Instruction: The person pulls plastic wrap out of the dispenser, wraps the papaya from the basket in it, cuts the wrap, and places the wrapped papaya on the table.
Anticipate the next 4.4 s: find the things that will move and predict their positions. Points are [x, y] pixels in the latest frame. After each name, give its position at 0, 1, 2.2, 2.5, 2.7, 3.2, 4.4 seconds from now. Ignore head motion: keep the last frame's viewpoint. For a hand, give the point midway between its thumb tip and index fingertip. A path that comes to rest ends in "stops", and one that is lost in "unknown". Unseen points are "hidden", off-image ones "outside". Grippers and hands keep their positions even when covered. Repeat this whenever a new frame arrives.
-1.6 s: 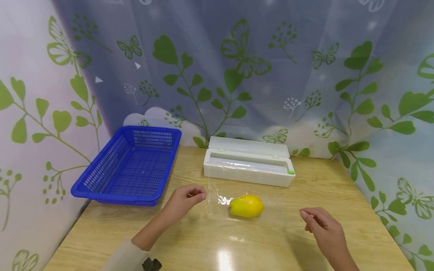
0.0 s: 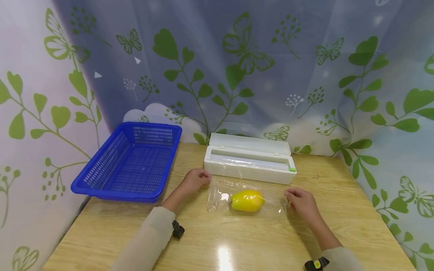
yellow papaya: [248, 201] [248, 201] [248, 201] [248, 201] [248, 202] [247, 197] [246, 187]
clear plastic wrap sheet: [248, 198] [247, 196] [248, 195] [247, 195] [247, 195] [247, 193] [246, 185]
left hand: [211, 178] [210, 182] [206, 173] [229, 192] [236, 199] [237, 194] [237, 182]
right hand: [281, 189] [281, 194] [288, 187] [265, 197] [256, 202] [254, 197] [252, 183]

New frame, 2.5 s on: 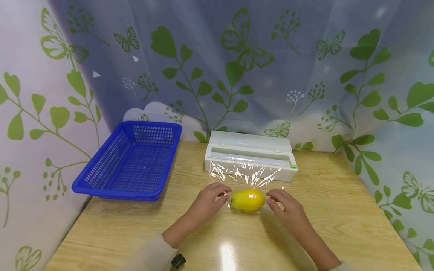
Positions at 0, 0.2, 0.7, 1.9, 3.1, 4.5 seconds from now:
yellow papaya: [248, 200] [248, 200] [248, 195] [246, 185] [245, 182] [244, 180]
clear plastic wrap sheet: [248, 193] [248, 193] [248, 190] [246, 183] [245, 180] [244, 178]
left hand: [229, 190] [237, 197] [238, 192] [238, 180] [236, 176] [234, 172]
right hand: [265, 195] [256, 200] [255, 195] [253, 181] [252, 179] [252, 177]

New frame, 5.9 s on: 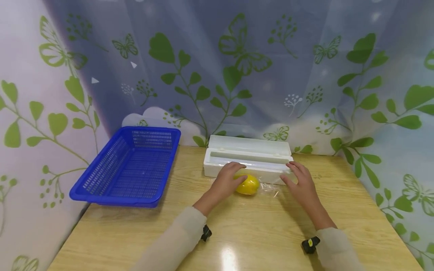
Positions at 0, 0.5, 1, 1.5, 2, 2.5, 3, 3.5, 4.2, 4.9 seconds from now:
left hand: [245, 170] [267, 169] [281, 170] [290, 169] [293, 168] [291, 166] [287, 167] [276, 166] [238, 162] [224, 160]

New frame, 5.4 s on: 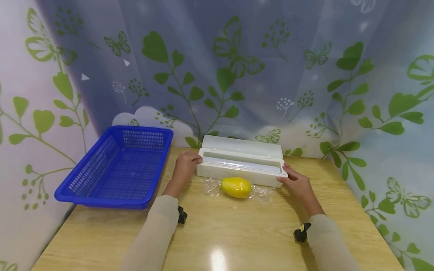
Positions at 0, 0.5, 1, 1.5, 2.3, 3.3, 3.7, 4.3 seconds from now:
yellow papaya: [237, 187] [237, 187] [237, 187] [237, 187] [237, 187] [237, 197] stops
clear plastic wrap sheet: [237, 187] [237, 187] [237, 187] [238, 187] [238, 191] [237, 198] stops
left hand: [204, 158] [205, 159] [209, 163] [209, 163] [208, 170] [206, 191] [208, 190] [213, 189]
right hand: [277, 168] [277, 169] [276, 169] [274, 172] [273, 183] [271, 197] [264, 192] [258, 195]

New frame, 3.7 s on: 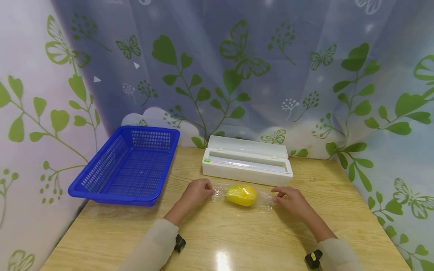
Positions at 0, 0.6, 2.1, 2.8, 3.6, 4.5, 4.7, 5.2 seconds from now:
yellow papaya: [241, 196] [242, 195] [241, 194] [241, 197] [241, 199] [239, 204] stops
clear plastic wrap sheet: [242, 196] [242, 195] [240, 194] [240, 197] [242, 199] [239, 207] stops
left hand: [214, 189] [218, 188] [220, 191] [220, 190] [229, 190] [236, 189] [239, 191] [241, 193]
right hand: [269, 191] [263, 195] [257, 199] [250, 185] [245, 186] [248, 200] [248, 201] [246, 212]

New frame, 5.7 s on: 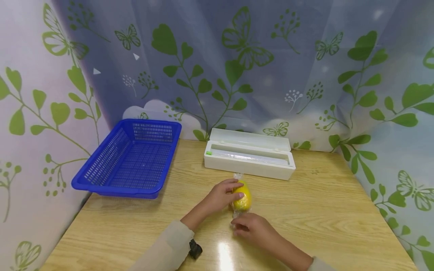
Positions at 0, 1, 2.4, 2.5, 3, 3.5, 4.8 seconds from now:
right hand: [233, 223] [239, 216] [244, 188] [243, 189] [243, 191] [243, 194] [243, 189]

